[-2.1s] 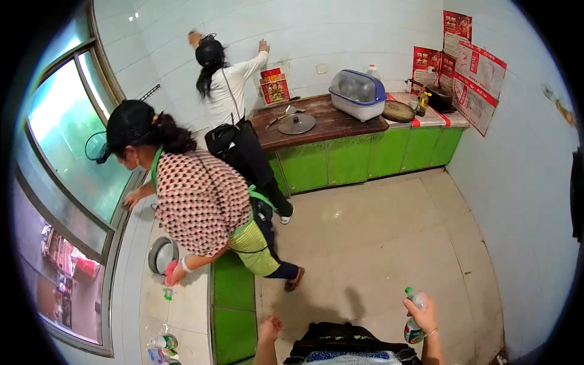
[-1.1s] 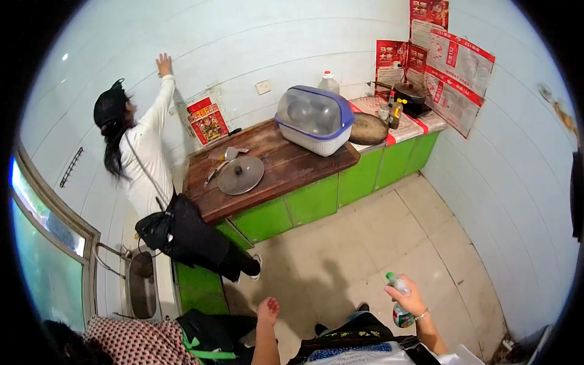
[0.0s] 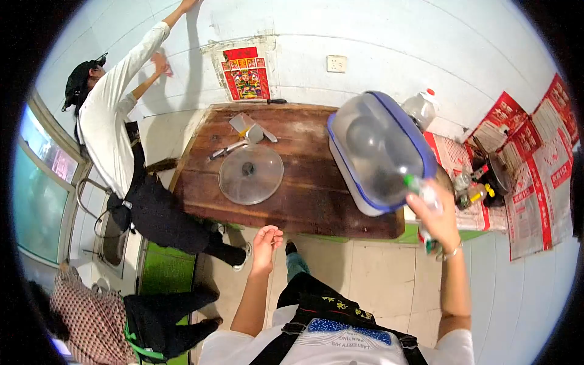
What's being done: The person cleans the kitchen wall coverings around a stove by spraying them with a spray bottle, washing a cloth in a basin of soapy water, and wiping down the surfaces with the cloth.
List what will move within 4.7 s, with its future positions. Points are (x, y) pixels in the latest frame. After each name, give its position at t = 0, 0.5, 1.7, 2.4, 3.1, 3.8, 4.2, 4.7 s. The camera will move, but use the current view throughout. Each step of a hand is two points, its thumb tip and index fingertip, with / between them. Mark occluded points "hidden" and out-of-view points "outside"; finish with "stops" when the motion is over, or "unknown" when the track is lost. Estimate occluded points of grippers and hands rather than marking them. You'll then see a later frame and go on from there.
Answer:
white and green spray bottle: (427, 217) (328, 52) (381, 55) (501, 166) (500, 237) (526, 174) (526, 142) (499, 98)
left hand: (273, 227)/(277, 226) (242, 151)/(246, 152) (247, 140)/(249, 140) (340, 138)/(343, 139) (432, 193)/(431, 185) (477, 160)/(475, 157) (471, 138)/(467, 135) (452, 144)/(452, 144)
right hand: (412, 194)/(417, 190) (299, 40)/(315, 44) (358, 39)/(371, 43) (501, 143)/(498, 142) (506, 213)/(501, 210) (530, 166)/(523, 165) (524, 134)/(521, 128) (490, 82)/(491, 84)

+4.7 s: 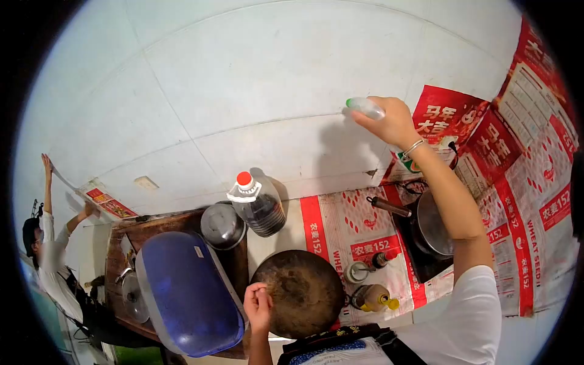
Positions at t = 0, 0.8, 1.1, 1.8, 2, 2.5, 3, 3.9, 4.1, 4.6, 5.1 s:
white and green spray bottle: (391, 137) (471, 136) (514, 138) (529, 188) (516, 214) (504, 229) (488, 210) (462, 175) (470, 160) (534, 210) hidden
left hand: (263, 286)/(265, 284) (281, 280)/(285, 281) (308, 283)/(309, 280) (326, 279)/(329, 278) (330, 282)/(333, 281) (342, 280)/(345, 279) (336, 281)/(340, 279) (320, 286)/(322, 285) (321, 289)/(324, 288) (339, 296)/(341, 296) (383, 307)/(384, 307)
right hand: (355, 110)/(366, 110) (467, 85)/(466, 95) (525, 95)/(520, 102) (523, 141)/(524, 150) (509, 177)/(513, 188) (496, 198)/(500, 205) (478, 176)/(480, 179) (464, 136)/(461, 137) (472, 119)/(470, 122) (540, 167)/(539, 171) unknown

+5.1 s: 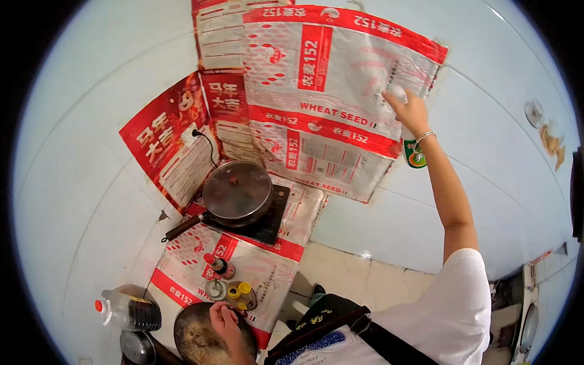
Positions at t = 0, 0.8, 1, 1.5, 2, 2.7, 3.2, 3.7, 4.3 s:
white and green spray bottle: (409, 135) (400, 199) (391, 202) (363, 209) (326, 201) (294, 172) (281, 149) (313, 111) (235, 64)
left hand: (222, 304)/(225, 302) (294, 257)/(294, 255) (332, 231)/(328, 226) (357, 195)/(347, 189) (308, 176)/(311, 179) (273, 146)/(277, 154) (263, 119)/(267, 125) (304, 81)/(301, 79) (220, 26)/(221, 35)
right hand: (383, 92)/(394, 95) (376, 181)/(384, 179) (369, 184)/(375, 183) (351, 206)/(350, 182) (378, 226)/(378, 217) (402, 223)/(401, 223) (405, 230)/(404, 230) (405, 231)/(403, 233) (396, 223)/(394, 224)

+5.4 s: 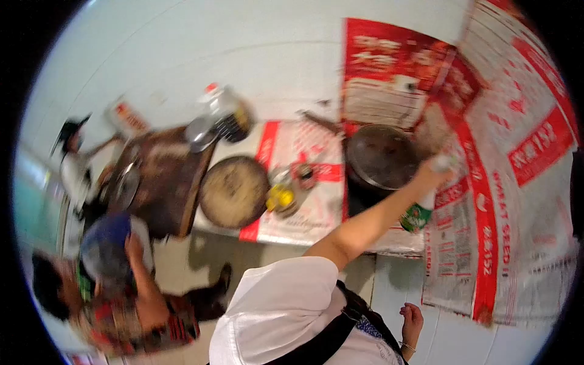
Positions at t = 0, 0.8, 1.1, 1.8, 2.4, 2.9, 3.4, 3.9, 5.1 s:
white and green spray bottle: (424, 201) outside outside outside (196, 352) (190, 351) (185, 363) outside (142, 351)
left hand: (451, 172)/(450, 166) (238, 363)/(230, 356) outside outside (185, 349)/(186, 353) (182, 347)/(182, 352) (182, 359)/outside outside (137, 348)/(137, 351)
right hand: (406, 305)/(404, 303) (305, 340)/(305, 337) (247, 357)/(248, 352) (197, 313)/(199, 309) (175, 296)/(176, 294) (169, 293)/(163, 288) (89, 307)/(79, 302) unknown

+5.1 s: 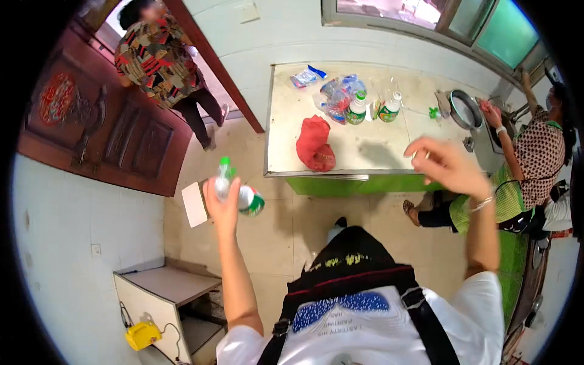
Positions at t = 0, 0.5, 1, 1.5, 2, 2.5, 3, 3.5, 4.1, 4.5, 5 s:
white and green spray bottle: (239, 194) (279, 99) (291, 91) stops
blue and grey patterned cloth: (443, 102) (443, 102) (443, 102) (443, 102) (443, 102) (435, 102) (463, 110) (462, 117) (468, 119) (464, 117) (465, 110)
left hand: (239, 178)/(225, 176) (284, 84)/(269, 80) (296, 80)/(283, 76) (282, 71)/(267, 69) (439, 99)/(436, 96) (443, 96)/(441, 89) (470, 89)/(463, 85) (461, 112)/(466, 109) (483, 105)/(480, 108) (465, 99)/(460, 100) (467, 96)/(468, 91)
right hand: (418, 154)/(412, 150) (404, 196)/(403, 199) (392, 216)/(391, 220) (426, 235)/(422, 237) (471, 212)/(468, 214) (476, 184)/(474, 188) (483, 144)/(481, 147) (473, 111)/(475, 112) (475, 115)/(470, 111) (473, 110)/(473, 109) (474, 110)/(473, 105)

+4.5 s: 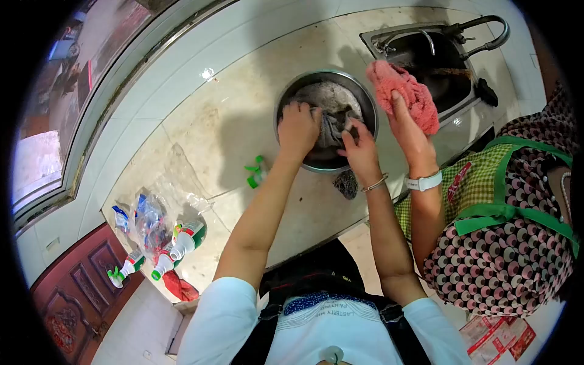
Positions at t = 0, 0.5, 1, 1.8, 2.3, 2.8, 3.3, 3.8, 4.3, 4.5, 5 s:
blue and grey patterned cloth: (331, 126) (326, 127) (328, 124) (331, 124) (326, 126) (321, 140) (339, 291) (384, 362) outside outside (453, 362)
left hand: (319, 110)/(308, 111) (310, 135)/(312, 116) (324, 138)/(316, 115) (313, 104)/(322, 108) (329, 116)/(324, 120) (329, 153)/(310, 123) (340, 295)/(344, 283) outside/(395, 362) outside outside (459, 354)/(456, 352)
right hand: (343, 132)/(345, 119) (343, 135)/(341, 119) (361, 127)/(347, 117) (320, 119)/(327, 118) (335, 108)/(331, 108) (348, 122)/(330, 122) (353, 306)/(356, 290) outside outside outside outside/(456, 362)

